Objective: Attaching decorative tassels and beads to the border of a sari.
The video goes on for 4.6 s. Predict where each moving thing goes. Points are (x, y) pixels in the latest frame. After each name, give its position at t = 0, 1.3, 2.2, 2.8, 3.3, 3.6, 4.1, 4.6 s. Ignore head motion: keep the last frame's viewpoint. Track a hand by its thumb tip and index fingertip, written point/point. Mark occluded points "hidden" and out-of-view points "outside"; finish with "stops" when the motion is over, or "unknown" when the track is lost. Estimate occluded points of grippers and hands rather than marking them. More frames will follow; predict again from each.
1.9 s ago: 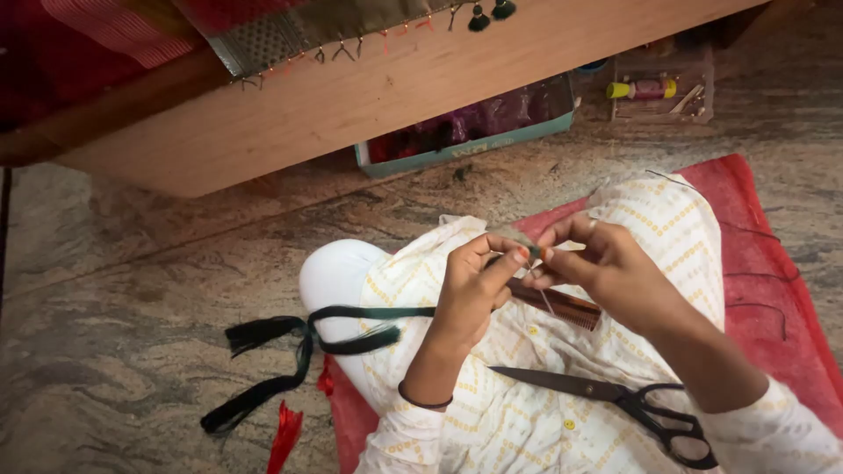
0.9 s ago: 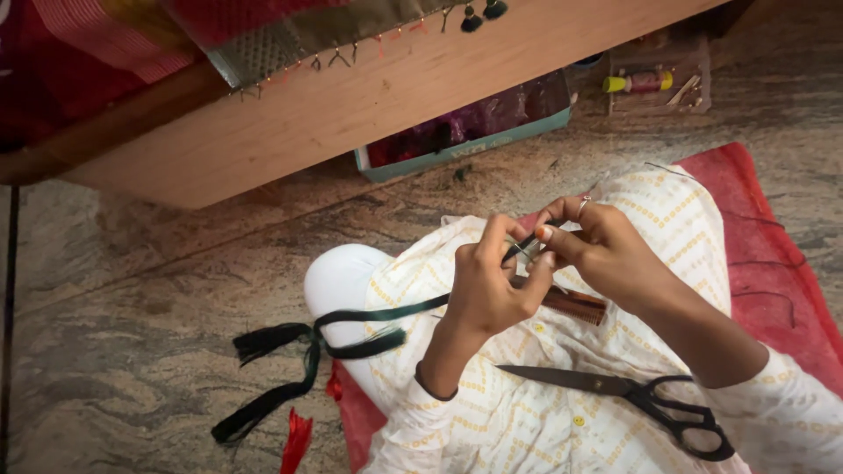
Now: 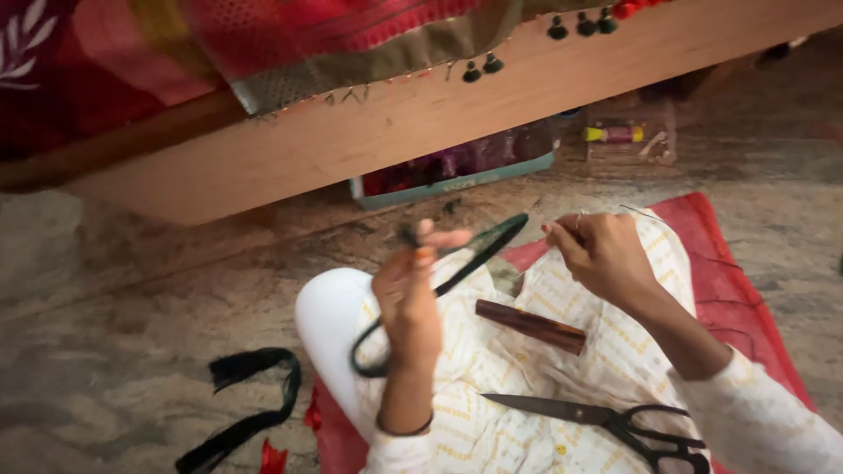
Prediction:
dark green thread bundle on a needle: (472, 266) (483, 172) (516, 190) (523, 223) (539, 184) (638, 124) (656, 277) (629, 280)
brown comb: (531, 327) (531, 327) (531, 327) (531, 327) (531, 327) (525, 316) (765, 236) (656, 253)
left hand: (423, 253)/(434, 227) (438, 203)/(431, 174) (501, 162)/(503, 150) (498, 172)/(504, 161) (552, 122)/(563, 111) (691, 40)/(707, 33) (590, 319)/(594, 319) (548, 307)/(554, 305)
right hand: (548, 228)/(553, 240) (512, 144)/(534, 128) (515, 82)/(527, 96) (526, 88)/(524, 96) (530, 295)/(531, 284) (541, 343)/(539, 327) (756, 292)/(754, 285) (659, 316)/(637, 288)

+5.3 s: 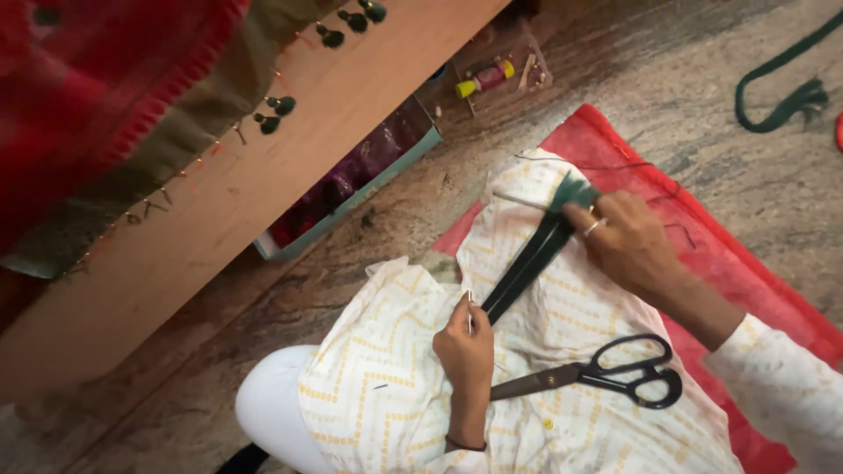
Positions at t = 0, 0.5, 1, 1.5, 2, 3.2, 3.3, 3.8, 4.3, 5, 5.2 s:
dark green thread bundle on a needle: (533, 257) (539, 250) (528, 245) (527, 245) (530, 235) (516, 243) (455, 241) (296, 257) (330, 275) (333, 223) (347, 221)
brown comb: (543, 207) (581, 191) (556, 213) (569, 190) (513, 291) (605, 387) (605, 387) (605, 387) (605, 387) (605, 387) hidden
left hand: (470, 304)/(467, 292) (478, 301)/(475, 295) (474, 297)/(469, 289) (476, 298)/(470, 289) (473, 296)/(466, 282) (480, 246)/(489, 230) (483, 262)/(488, 248) (302, 226)/(314, 192) (297, 193)/(308, 178) (308, 182)/(313, 166) (235, 186)/(233, 181)
right hand: (602, 203)/(590, 191) (618, 179)/(601, 164) (607, 235)/(586, 213) (604, 220)/(589, 195) (574, 304)/(533, 280) (492, 200)/(488, 199) (453, 156)/(449, 155) (246, 126)/(267, 116) (244, 114)/(242, 115) (271, 109)/(275, 116) (342, 101)/(336, 100)

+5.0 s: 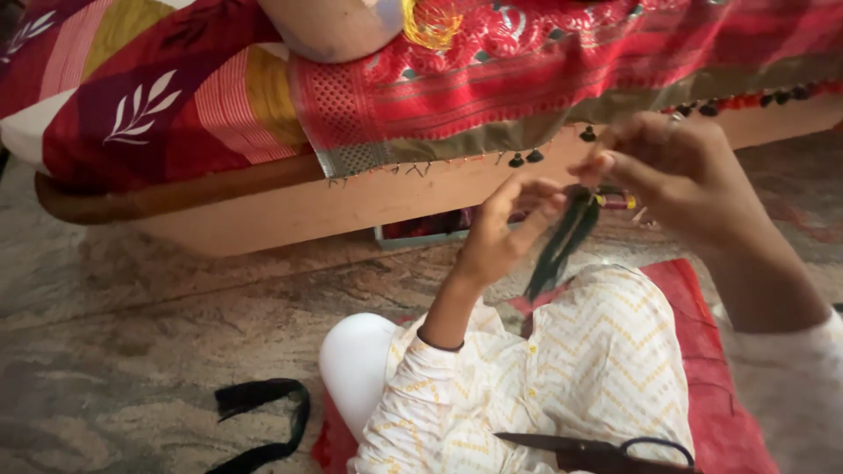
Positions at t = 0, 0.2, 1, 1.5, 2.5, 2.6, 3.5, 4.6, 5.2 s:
dark green thread bundle on a needle: (564, 240) (576, 243) (556, 236) (545, 197) (532, 208) (528, 215) (547, 182) hidden (520, 211)
left hand: (551, 205)/(553, 195) (463, 176)/(456, 171) (519, 182)/(519, 177) (525, 189)/(524, 191) (525, 189)/(529, 186) (525, 187)/(528, 184) (554, 190)/(562, 155) (518, 169)/(526, 158) (518, 172)/(540, 146)
right hand: (601, 159)/(592, 162) (633, 174)/(624, 171) (579, 210)/(570, 198) (552, 177)/(545, 165) (544, 173)/(542, 167) (539, 178)/(536, 174) (556, 186)/(562, 182) (543, 142)/(540, 139) (544, 135)/(544, 126)

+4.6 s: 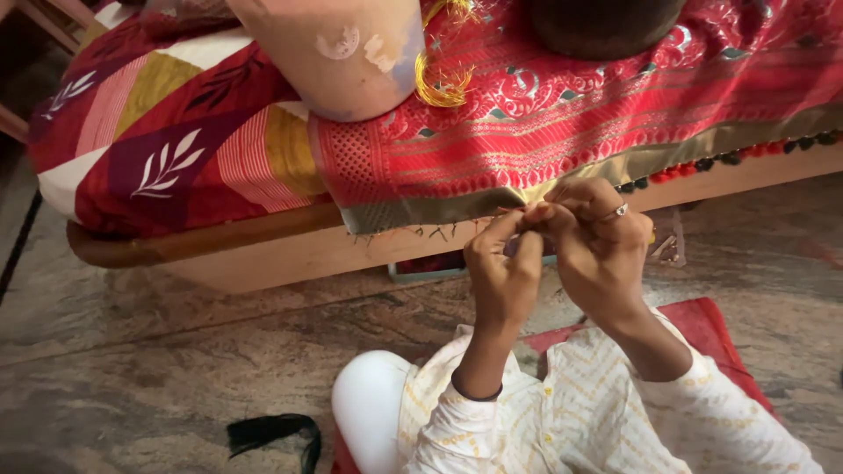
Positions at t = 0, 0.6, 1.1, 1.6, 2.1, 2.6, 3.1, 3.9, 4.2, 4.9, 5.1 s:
dark green thread bundle on a needle: hidden (527, 275) (555, 136) (550, 137) (554, 138) (592, 140) (548, 330) (540, 242) (555, 297) (553, 268) (544, 305)
left hand: (529, 230)/(537, 218) (529, 231)/(552, 205) (523, 236)/(543, 239) (520, 238)/(542, 240) (523, 235)/(543, 235) (531, 237)/(538, 216) (533, 254)/(519, 253) (501, 244)/(513, 231) (518, 241)/(534, 238) (516, 236)/(537, 236) (536, 260)/(524, 233)

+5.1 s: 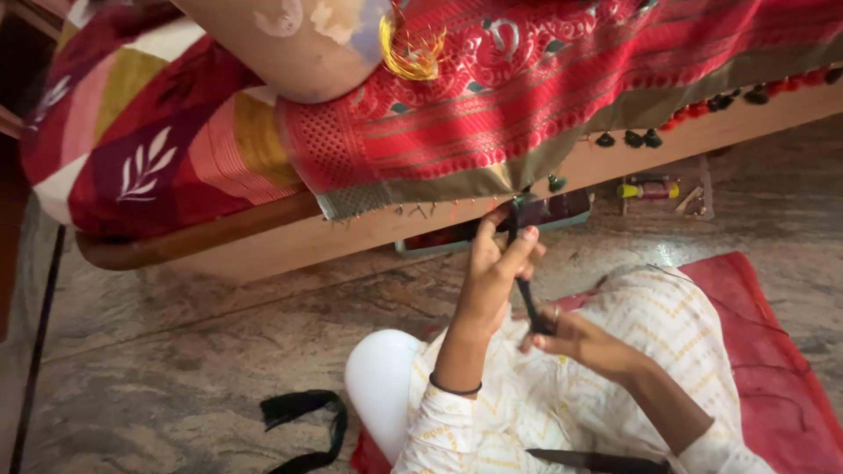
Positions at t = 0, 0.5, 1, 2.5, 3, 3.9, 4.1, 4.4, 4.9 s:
dark green thread bundle on a needle: (524, 287) (581, 307) (538, 302) stops
left hand: (530, 233)/(518, 205) (536, 259)/(547, 262) (500, 207)/(499, 203) (474, 220)/(475, 216) (479, 220)/(479, 216) (501, 218)/(502, 212) (504, 222)/(502, 218) (508, 223)/(508, 224) (510, 222)/(510, 219)
right hand: (534, 338)/(517, 320) (693, 392)/(684, 392) (631, 299)/(634, 284) (516, 204)/(512, 204) (511, 201)/(507, 200) (529, 216)/(521, 210) (529, 213)/(522, 205) (525, 210)/(521, 207) (526, 230)/(535, 235)

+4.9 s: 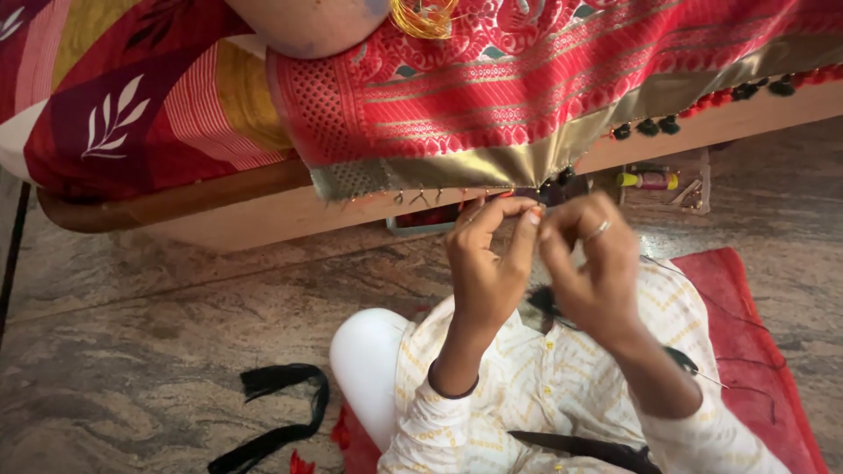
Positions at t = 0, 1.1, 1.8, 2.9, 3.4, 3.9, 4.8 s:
dark green thread bundle on a needle: (551, 304) (551, 304) (628, 329) (572, 241) (560, 236) (548, 232) (537, 213)
left hand: (533, 212)/(532, 209) (521, 205)/(519, 202) (531, 189)/(536, 175) (529, 205)/(526, 203) (531, 204)/(529, 203) (528, 205)/(525, 204) (542, 208)/(536, 181)
right hand: (547, 221)/(556, 227) (541, 205)/(545, 197) (707, 329)/(701, 301) (563, 200)/(551, 187) (557, 194)/(547, 184) (555, 195)/(545, 186) (561, 209)/(567, 201)

